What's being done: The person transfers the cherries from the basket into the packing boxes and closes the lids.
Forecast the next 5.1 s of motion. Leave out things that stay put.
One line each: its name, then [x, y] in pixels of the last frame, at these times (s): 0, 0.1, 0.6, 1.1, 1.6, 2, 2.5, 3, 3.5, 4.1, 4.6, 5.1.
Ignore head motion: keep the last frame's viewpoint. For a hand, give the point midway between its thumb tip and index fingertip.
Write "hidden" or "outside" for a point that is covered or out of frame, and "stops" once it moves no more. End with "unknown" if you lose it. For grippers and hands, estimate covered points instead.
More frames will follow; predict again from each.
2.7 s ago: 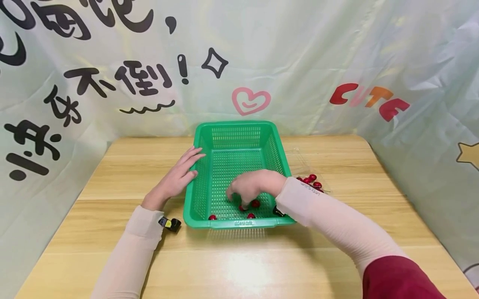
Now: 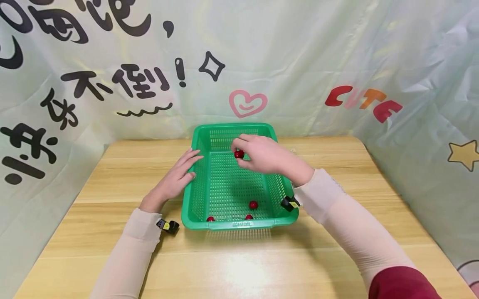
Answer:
red cherry: [239, 154] [242, 152] [263, 149] [278, 153] [291, 158] [301, 167] [306, 175] hidden hidden hidden hidden hidden
right hand: [241, 159] [244, 157] [263, 153] [279, 156] [292, 162] [303, 169] [308, 177] [305, 183] [305, 177] [294, 166] [276, 164] [257, 168]

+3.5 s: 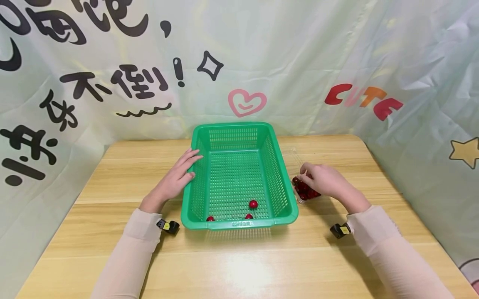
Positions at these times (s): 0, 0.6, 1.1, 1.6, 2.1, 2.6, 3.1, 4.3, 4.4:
red cherry: [253, 204] [253, 204] [253, 204] [253, 204] [253, 204] [253, 204] [253, 204] [239, 191] [237, 187]
right hand: [305, 176] [293, 165] [275, 164] [256, 168] [242, 172] [236, 174] [238, 190] [245, 191] [244, 189]

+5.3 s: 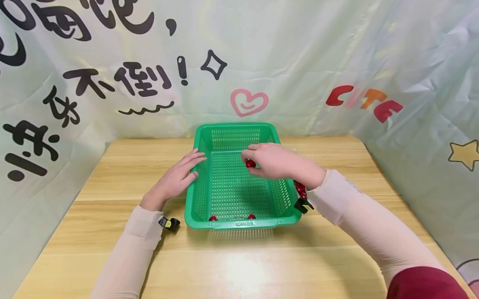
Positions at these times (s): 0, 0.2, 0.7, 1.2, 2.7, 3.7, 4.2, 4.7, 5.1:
red cherry: [251, 164] [256, 160] [272, 155] [289, 153] [308, 172] hidden hidden hidden hidden
right hand: [253, 169] [258, 165] [273, 160] [289, 158] [310, 174] [326, 175] [327, 180] [323, 167] [296, 159]

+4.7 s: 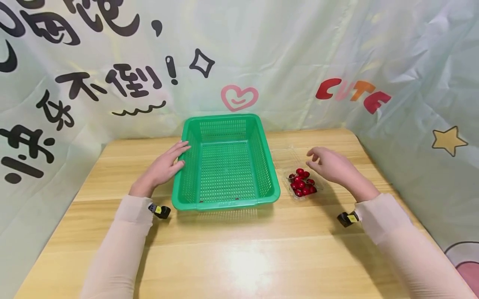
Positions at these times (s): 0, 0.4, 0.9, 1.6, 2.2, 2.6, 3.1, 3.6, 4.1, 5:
red cherry: [201, 202] [201, 202] [201, 202] [201, 202] [201, 202] [201, 202] [191, 197] [195, 183] [198, 159] [233, 141]
right hand: [313, 160] [285, 153] [243, 150] [203, 164] [197, 179] [201, 202] [206, 210] [210, 190] [212, 168] [245, 148]

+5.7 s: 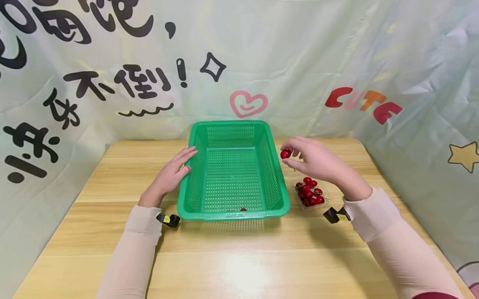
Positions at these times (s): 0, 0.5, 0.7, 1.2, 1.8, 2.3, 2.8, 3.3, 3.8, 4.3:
red cherry: [285, 154] [298, 165] [300, 170] [303, 178] hidden hidden hidden hidden hidden hidden
right hand: [288, 158] [301, 167] [303, 172] [302, 182] [303, 186] [299, 173] [279, 172] [254, 177] [236, 180] [237, 193]

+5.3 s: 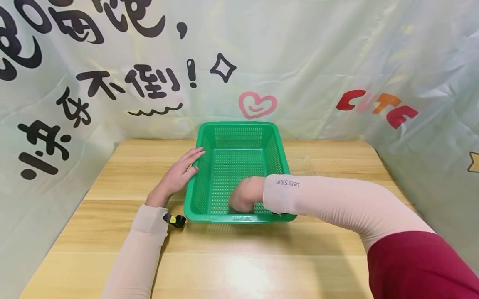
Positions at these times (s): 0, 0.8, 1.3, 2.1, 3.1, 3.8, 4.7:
red cherry: hidden [241, 188] [252, 173] [294, 166] [331, 188] hidden hidden
clear plastic box of cherries: [318, 195] [318, 195] [318, 195] [318, 195] [318, 195] [323, 195] [328, 198]
right hand: [251, 206] [248, 189] [257, 177] [295, 172] [334, 192] [341, 203] [341, 198]

